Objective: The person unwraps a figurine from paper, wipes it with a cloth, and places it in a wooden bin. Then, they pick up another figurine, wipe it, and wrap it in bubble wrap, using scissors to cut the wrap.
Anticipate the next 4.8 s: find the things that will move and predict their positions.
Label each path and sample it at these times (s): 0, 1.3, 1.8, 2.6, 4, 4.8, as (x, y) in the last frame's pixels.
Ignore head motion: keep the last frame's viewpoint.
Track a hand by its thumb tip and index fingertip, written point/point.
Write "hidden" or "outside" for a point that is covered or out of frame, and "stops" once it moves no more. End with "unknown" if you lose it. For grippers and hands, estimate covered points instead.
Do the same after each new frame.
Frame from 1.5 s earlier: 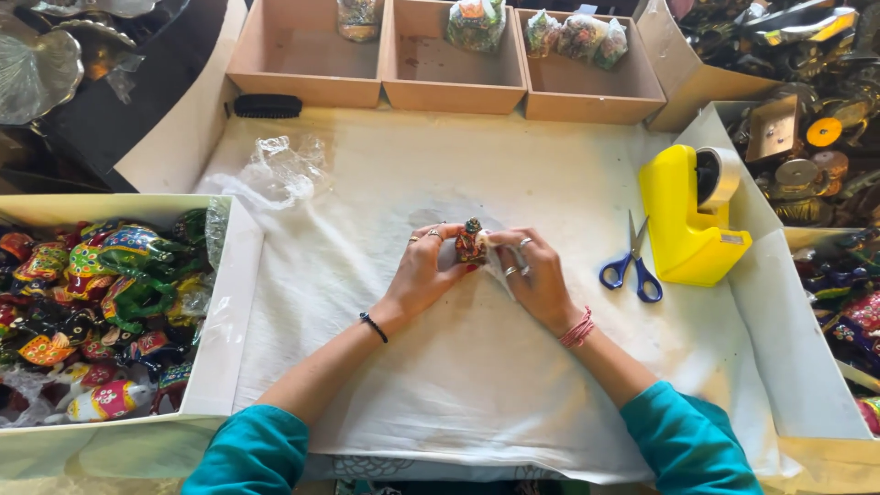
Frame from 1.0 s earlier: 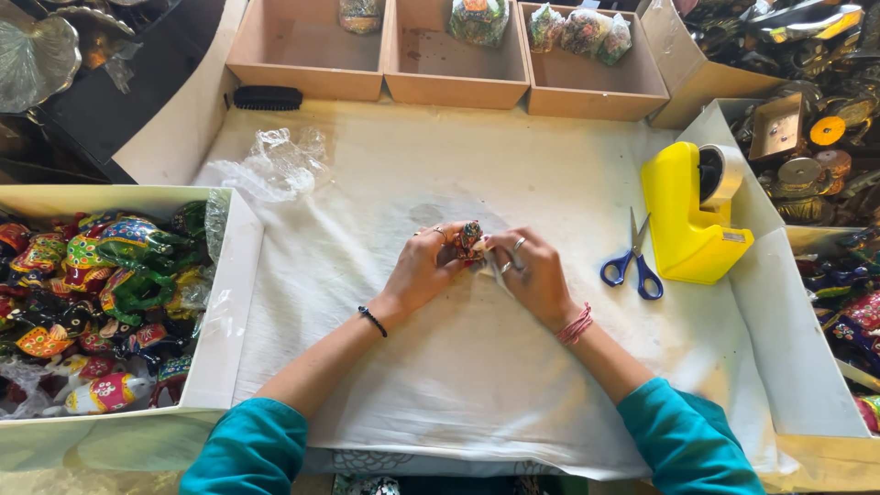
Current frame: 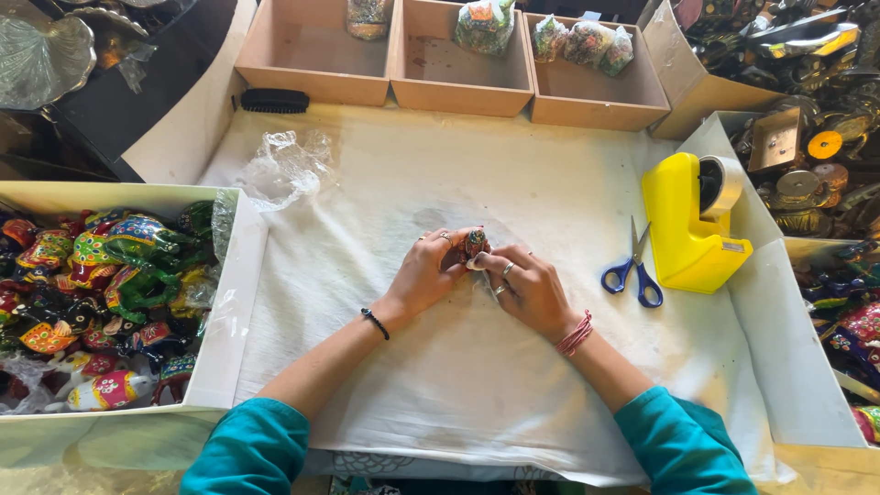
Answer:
small white wiping cloth: (484, 272) (486, 275) (488, 272) (491, 275) (505, 263) (493, 259)
right hand: (495, 267)/(481, 259) (497, 268)/(485, 255) (494, 262)/(487, 254) (492, 265)/(496, 257) (523, 245)/(506, 237) (501, 262)/(496, 254)

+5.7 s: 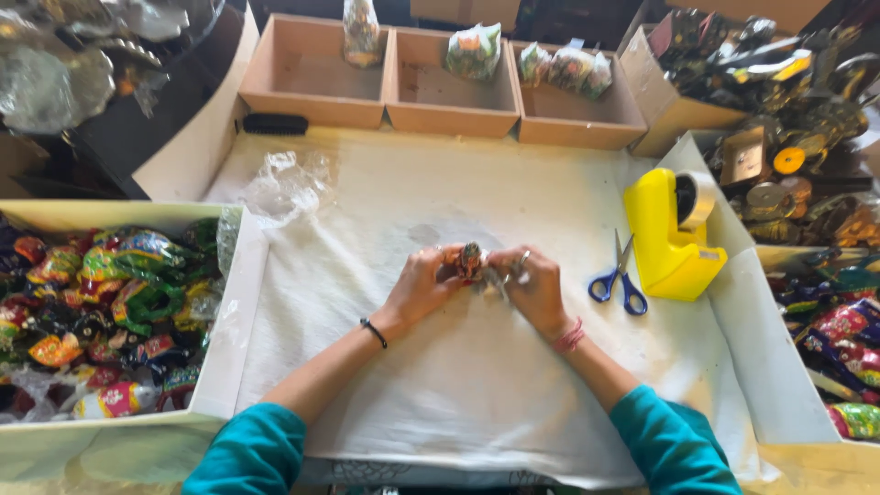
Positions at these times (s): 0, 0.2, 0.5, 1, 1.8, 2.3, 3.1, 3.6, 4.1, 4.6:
small white wiping cloth: (494, 276) (493, 278) (502, 272) (493, 282) (493, 266) (494, 279) (483, 288) (495, 293) (494, 297) (486, 286)
right hand: (502, 277)/(490, 265) (502, 265)/(498, 258) (501, 268)/(498, 254) (493, 277)/(491, 268) (504, 262)/(506, 250) (492, 276)/(490, 263) (491, 283)/(487, 271) (490, 275)/(497, 261) stops

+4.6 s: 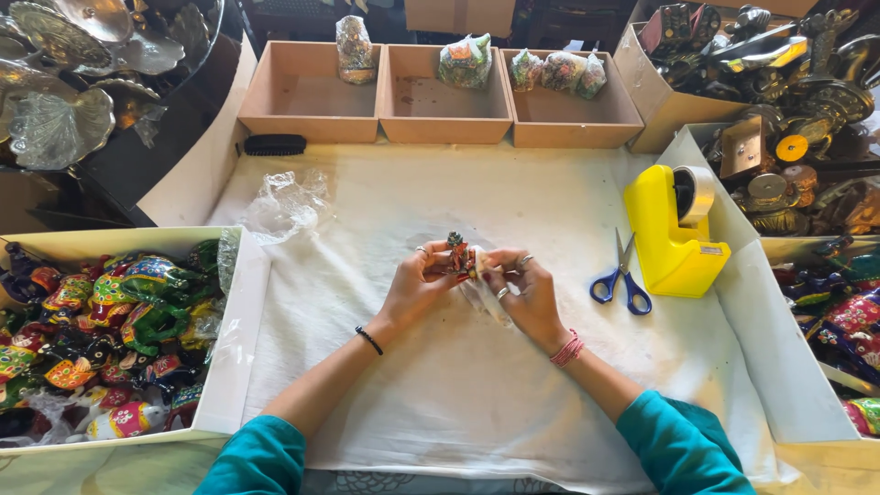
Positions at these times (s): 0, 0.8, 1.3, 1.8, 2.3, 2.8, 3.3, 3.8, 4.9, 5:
right hand: (489, 277)/(489, 263) (492, 275)/(489, 260) (492, 280)/(491, 269) (484, 284)/(477, 272) (489, 279)/(480, 267) (502, 273)/(495, 265) (491, 276)/(485, 267) (501, 264)/(498, 258) (509, 262)/(499, 252) (510, 265)/(497, 250)

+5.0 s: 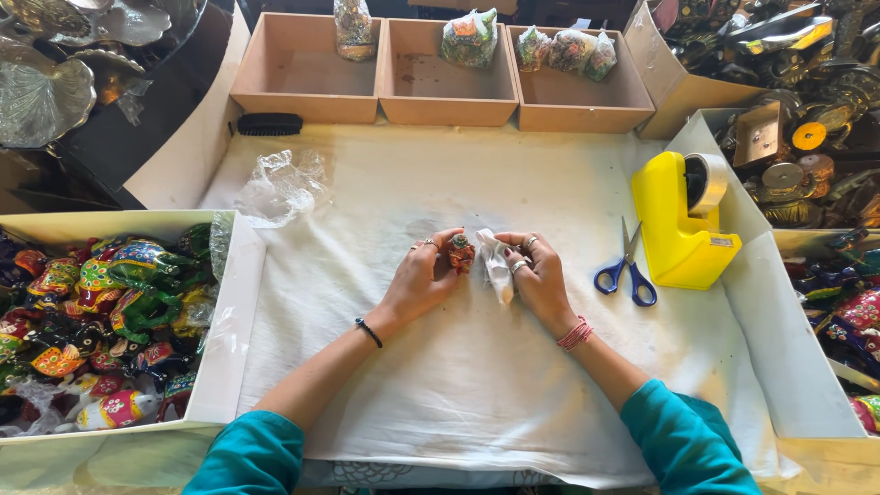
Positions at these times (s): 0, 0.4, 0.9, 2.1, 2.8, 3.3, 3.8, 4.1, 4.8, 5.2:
small white wiping cloth: (496, 265) (488, 261) (474, 281) (520, 267) (487, 278) (486, 278) (491, 275) (488, 274) (482, 273) (490, 280)
left hand: (459, 273)/(459, 231) (466, 276)/(466, 235) (463, 272)/(465, 244) (470, 277)/(464, 247) (463, 272)/(469, 243) (469, 270)/(464, 244) (468, 271)/(466, 246) (469, 275)/(471, 240) (471, 277)/(466, 252) (472, 278)/(465, 255)
right hand: (512, 254)/(499, 239) (503, 263)/(494, 245) (483, 277)/(477, 263) (518, 251)/(521, 244) (491, 269)/(487, 256) (493, 269)/(491, 252) (497, 264)/(492, 249) (499, 273)/(486, 259) (492, 280)/(482, 264) (497, 272)/(491, 258)

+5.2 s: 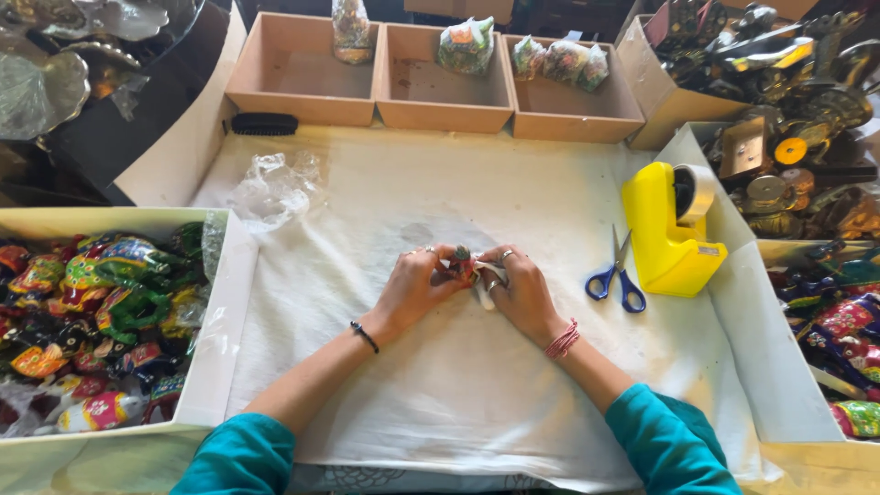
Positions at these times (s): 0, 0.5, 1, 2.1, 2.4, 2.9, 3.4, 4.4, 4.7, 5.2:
small white wiping cloth: (484, 283) (480, 284) (483, 279) (479, 280) (488, 272) (489, 265) (472, 247) (468, 244) (466, 247) (470, 254)
left hand: (466, 281)/(460, 258) (456, 275)/(460, 246) (459, 275)/(458, 248) (465, 281)/(460, 243) (461, 282)/(458, 242) (459, 281)/(460, 240) (454, 282)/(459, 246) stops
right hand: (491, 275)/(485, 261) (488, 284)/(482, 263) (484, 275)/(483, 263) (489, 266)/(487, 255) (494, 263)/(490, 251) (511, 266)/(503, 241) (488, 270)/(476, 250) (492, 277)/(470, 246) stops

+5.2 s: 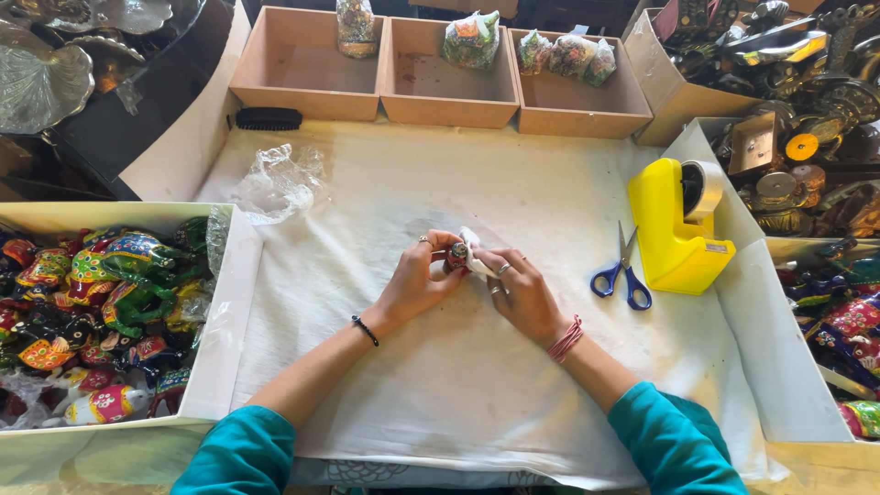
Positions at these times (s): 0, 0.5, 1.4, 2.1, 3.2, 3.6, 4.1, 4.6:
small colorful painted figurine: (457, 257) (460, 254) (468, 260) (476, 266) (469, 275) (474, 277) (470, 274) (475, 263)
small white wiping cloth: (474, 253) (479, 248) (486, 254) (483, 246) (486, 268) (475, 251) (485, 270) (493, 283)
left hand: (464, 271)/(459, 244) (460, 264)/(460, 237) (472, 285)/(469, 248) (477, 290)/(473, 253) (475, 288)/(468, 265) (477, 289)/(470, 267) (474, 288)/(469, 262) (477, 287)/(468, 253)
right hand: (496, 283)/(475, 251) (504, 274)/(484, 241) (499, 266)/(488, 250) (502, 256)/(495, 240) (482, 266)/(480, 249) (486, 272)/(475, 256) (480, 266)/(479, 248) (494, 267)/(490, 258)

